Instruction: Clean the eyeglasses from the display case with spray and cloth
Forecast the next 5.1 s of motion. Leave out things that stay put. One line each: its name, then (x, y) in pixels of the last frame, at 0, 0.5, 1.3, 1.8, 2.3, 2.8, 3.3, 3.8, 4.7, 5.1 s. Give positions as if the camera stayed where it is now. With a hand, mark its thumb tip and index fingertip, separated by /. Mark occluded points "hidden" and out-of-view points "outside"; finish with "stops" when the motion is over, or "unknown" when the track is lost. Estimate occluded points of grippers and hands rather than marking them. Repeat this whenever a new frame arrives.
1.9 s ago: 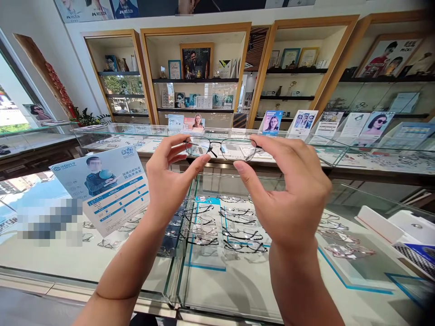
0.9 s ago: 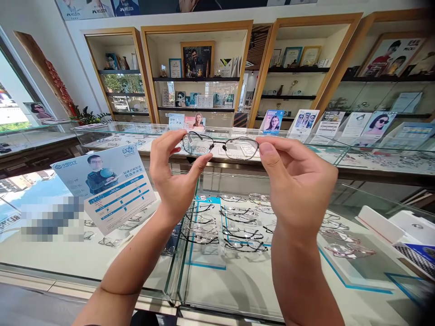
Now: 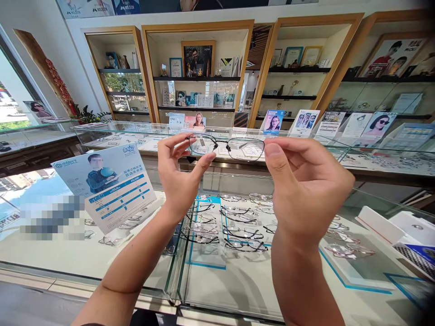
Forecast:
black thin-rimmed eyeglasses: (224, 147) (224, 147) (220, 147) (219, 146) (220, 147) (217, 148) (219, 148) (219, 147) (217, 147) (215, 187)
left hand: (215, 156)/(189, 137) (214, 156)/(185, 136) (215, 161)/(174, 138) (211, 158)/(175, 137) (216, 161)/(181, 137) (211, 158)/(181, 139) (216, 164)/(179, 141) (209, 156)/(182, 142) (210, 160)/(180, 136) (210, 174)/(220, 163)
right hand: (273, 148)/(267, 145) (270, 146)/(267, 146) (267, 145)/(259, 143) (265, 146)/(259, 145) (267, 146)/(260, 143) (257, 144)/(255, 146) (255, 144)/(254, 148) (262, 144)/(259, 150) (258, 145)/(255, 149) (242, 162)/(238, 162)

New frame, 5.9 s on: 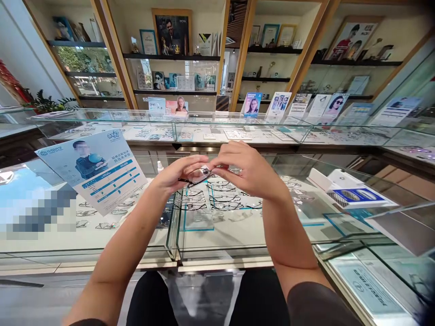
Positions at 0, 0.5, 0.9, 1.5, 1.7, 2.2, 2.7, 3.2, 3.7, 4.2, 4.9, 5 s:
black thin-rimmed eyeglasses: (203, 173) (243, 181) (243, 183) (243, 184) (242, 183) (241, 182) (243, 178) stops
silver thin-rimmed eyeglasses: hidden hidden hidden hidden hidden hidden hidden hidden (250, 171) (216, 161) (203, 175) (205, 173)
left hand: (202, 162)/(203, 168) (166, 207)/(164, 211) (164, 203)/(163, 207) (163, 202)/(163, 205) (163, 202)/(163, 205) (163, 203)/(163, 206) (159, 199)/(160, 202) (159, 198)/(160, 202) (160, 201)/(161, 203) stops
right hand: (212, 170)/(211, 173) (251, 177)/(250, 179) (255, 178)/(254, 180) (257, 180)/(254, 182) (256, 182)/(253, 183) (255, 182)/(252, 184) (247, 175)/(245, 177) (243, 177)/(247, 173) (245, 170)/(248, 170) (217, 165)/(210, 164) (203, 180)/(197, 179) (203, 179)/(197, 178)

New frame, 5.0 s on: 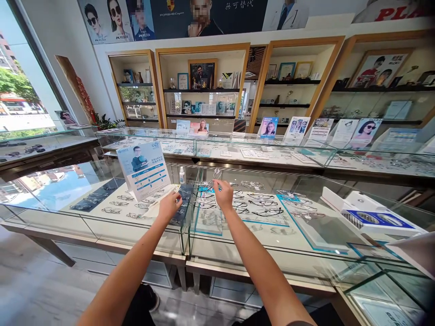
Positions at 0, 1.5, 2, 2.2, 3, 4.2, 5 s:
silver thin-rimmed eyeglasses: (217, 179) (204, 183) (204, 184) (202, 188) (201, 185) (229, 177) (215, 167)
left hand: (180, 200)/(180, 202) (204, 188)/(202, 190) (203, 190)/(201, 192) (192, 186)/(189, 191) (197, 187)/(196, 191) (183, 174)/(176, 171) (191, 171)/(188, 174)
right hand: (215, 184)/(210, 183) (207, 186)/(206, 188) (207, 187)/(207, 191) (211, 188)/(212, 193) (209, 190)/(210, 192) (231, 178)/(231, 180) (216, 169)/(218, 172)

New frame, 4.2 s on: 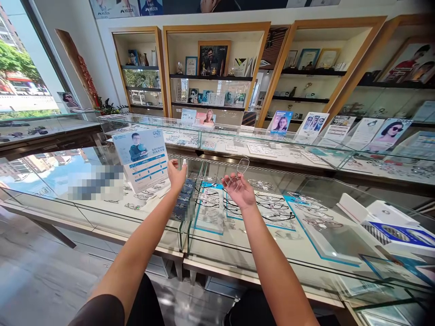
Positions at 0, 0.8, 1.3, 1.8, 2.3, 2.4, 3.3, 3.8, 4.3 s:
silver thin-rimmed eyeglasses: (238, 173) (223, 161) (211, 166) (207, 170) (211, 168) (214, 168) (217, 165) (218, 165) (218, 177)
small white spray bottle: (184, 168) (188, 164) (194, 167) (197, 169) (196, 171) (199, 174) (185, 167) stops
left hand: (185, 165)/(179, 162) (195, 163)/(191, 166) (191, 154)/(195, 173) (199, 159)/(198, 175) (204, 165)/(198, 176) (209, 170)/(200, 178) (187, 169)/(186, 168) (189, 166)/(183, 158) (217, 181)/(217, 161)
right hand: (240, 175)/(240, 177) (224, 163)/(226, 166) (210, 169)/(211, 173) (206, 171)/(207, 176) (210, 170)/(211, 174) (213, 168)/(214, 172) (218, 167)/(219, 171) (218, 167)/(220, 171) (220, 177)/(223, 180)

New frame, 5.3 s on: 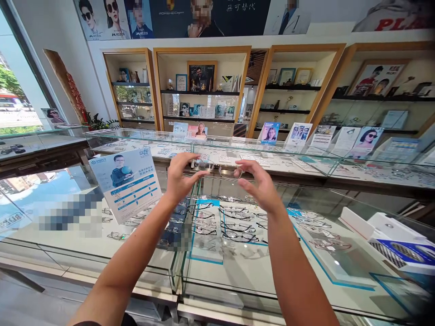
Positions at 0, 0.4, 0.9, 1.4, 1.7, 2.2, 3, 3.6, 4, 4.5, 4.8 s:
silver thin-rimmed eyeglasses: (217, 168) (224, 149) (222, 147) (221, 147) (222, 147) (224, 147) (227, 148) (223, 149) (222, 148) stops
left hand: (210, 172)/(200, 158) (215, 154)/(201, 136) (214, 155)/(201, 137) (213, 153)/(201, 136) (213, 154)/(201, 133) (213, 153)/(200, 137) (219, 154)/(207, 139) (215, 152)/(204, 137) stops
right hand: (236, 179)/(235, 165) (236, 161)/(245, 138) (236, 160)/(242, 142) (239, 157)/(243, 140) (242, 156)/(246, 140) (243, 155)/(248, 138) stops

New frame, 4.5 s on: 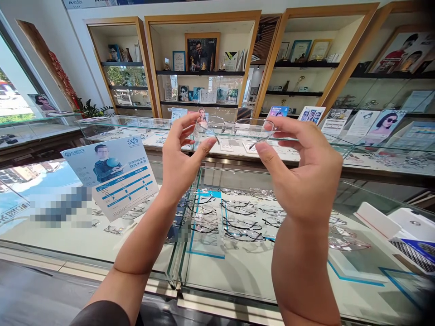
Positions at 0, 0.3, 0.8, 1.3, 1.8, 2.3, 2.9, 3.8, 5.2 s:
left hand: (214, 140)/(203, 116) (213, 140)/(202, 117) (213, 142)/(202, 115) (213, 143)/(201, 114) (219, 140)/(200, 117) (223, 146)/(204, 121) (223, 146)/(203, 119) (220, 144)/(197, 113) (215, 142)/(188, 112)
right hand: (261, 145)/(265, 119) (261, 145)/(263, 120) (261, 147)/(263, 119) (259, 148)/(260, 123) (261, 143)/(264, 117) (253, 145)/(262, 120) (253, 146)/(265, 121) (251, 147)/(261, 120) (280, 130)/(266, 128)

